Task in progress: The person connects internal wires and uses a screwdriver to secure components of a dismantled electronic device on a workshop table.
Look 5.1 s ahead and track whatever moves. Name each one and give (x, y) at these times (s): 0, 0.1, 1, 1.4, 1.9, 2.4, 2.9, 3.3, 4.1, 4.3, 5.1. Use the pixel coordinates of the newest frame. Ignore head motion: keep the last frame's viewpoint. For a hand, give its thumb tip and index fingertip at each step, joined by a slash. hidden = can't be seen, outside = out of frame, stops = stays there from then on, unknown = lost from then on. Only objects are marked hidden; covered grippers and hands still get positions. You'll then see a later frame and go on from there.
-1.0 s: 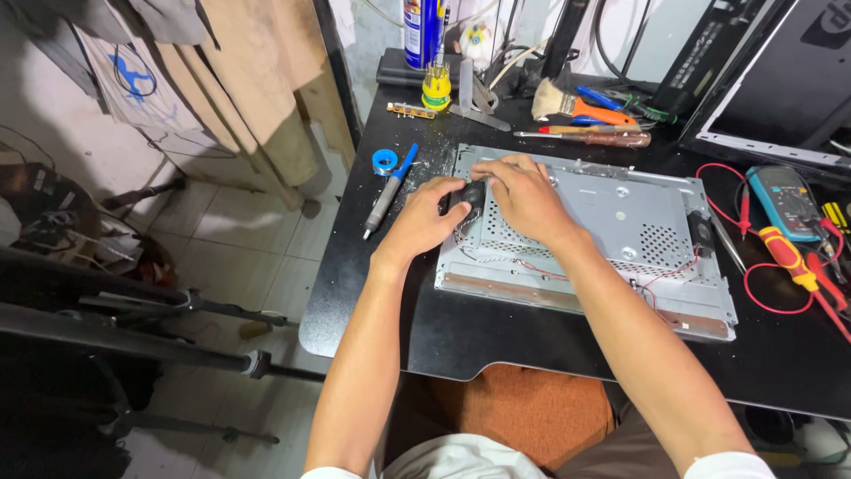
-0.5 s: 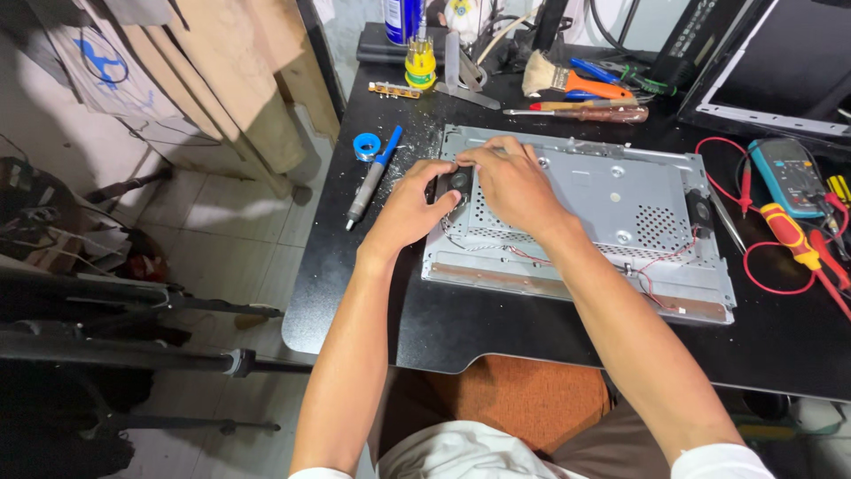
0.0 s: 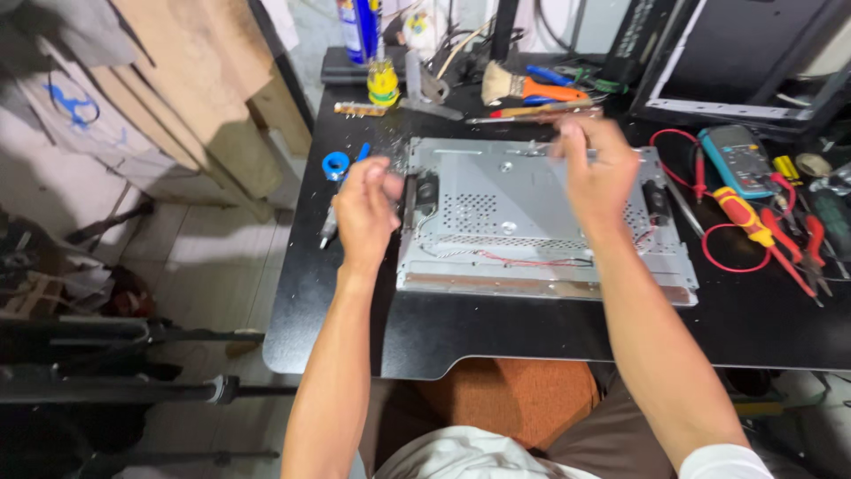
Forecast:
left hand: (379, 176)/(388, 169) (366, 169)/(385, 187) (586, 262)/(580, 259) (601, 323)/(592, 314) (456, 248)/(457, 247) (386, 266)/(392, 267) (368, 297)/(378, 296) (388, 324)/(398, 322) (411, 336)/(418, 332) (433, 348)/(442, 341) (584, 189)/(583, 182)
right hand: (561, 131)/(554, 138) (620, 133)/(621, 132) (733, 191)/(735, 192) (710, 202)/(714, 198) (540, 145)/(539, 135) (430, 120)/(423, 115) (376, 113)/(366, 106) (364, 109)/(364, 108) (363, 107)/(363, 108) (374, 89)/(371, 85) (627, 173)/(622, 168)

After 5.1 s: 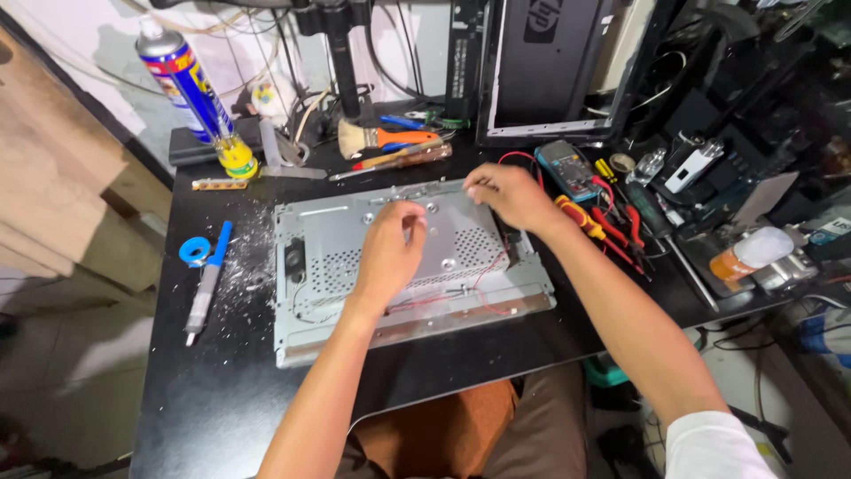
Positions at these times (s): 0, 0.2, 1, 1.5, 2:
left hand: (423, 222)/(421, 215) (433, 216)/(429, 210) (427, 221)/(422, 213) (396, 248)/(374, 236) (283, 262)/(279, 265)
right hand: (470, 191)/(466, 187) (475, 207)/(474, 201) (484, 203)/(474, 194) (494, 194)/(493, 181) (493, 195)/(499, 182)

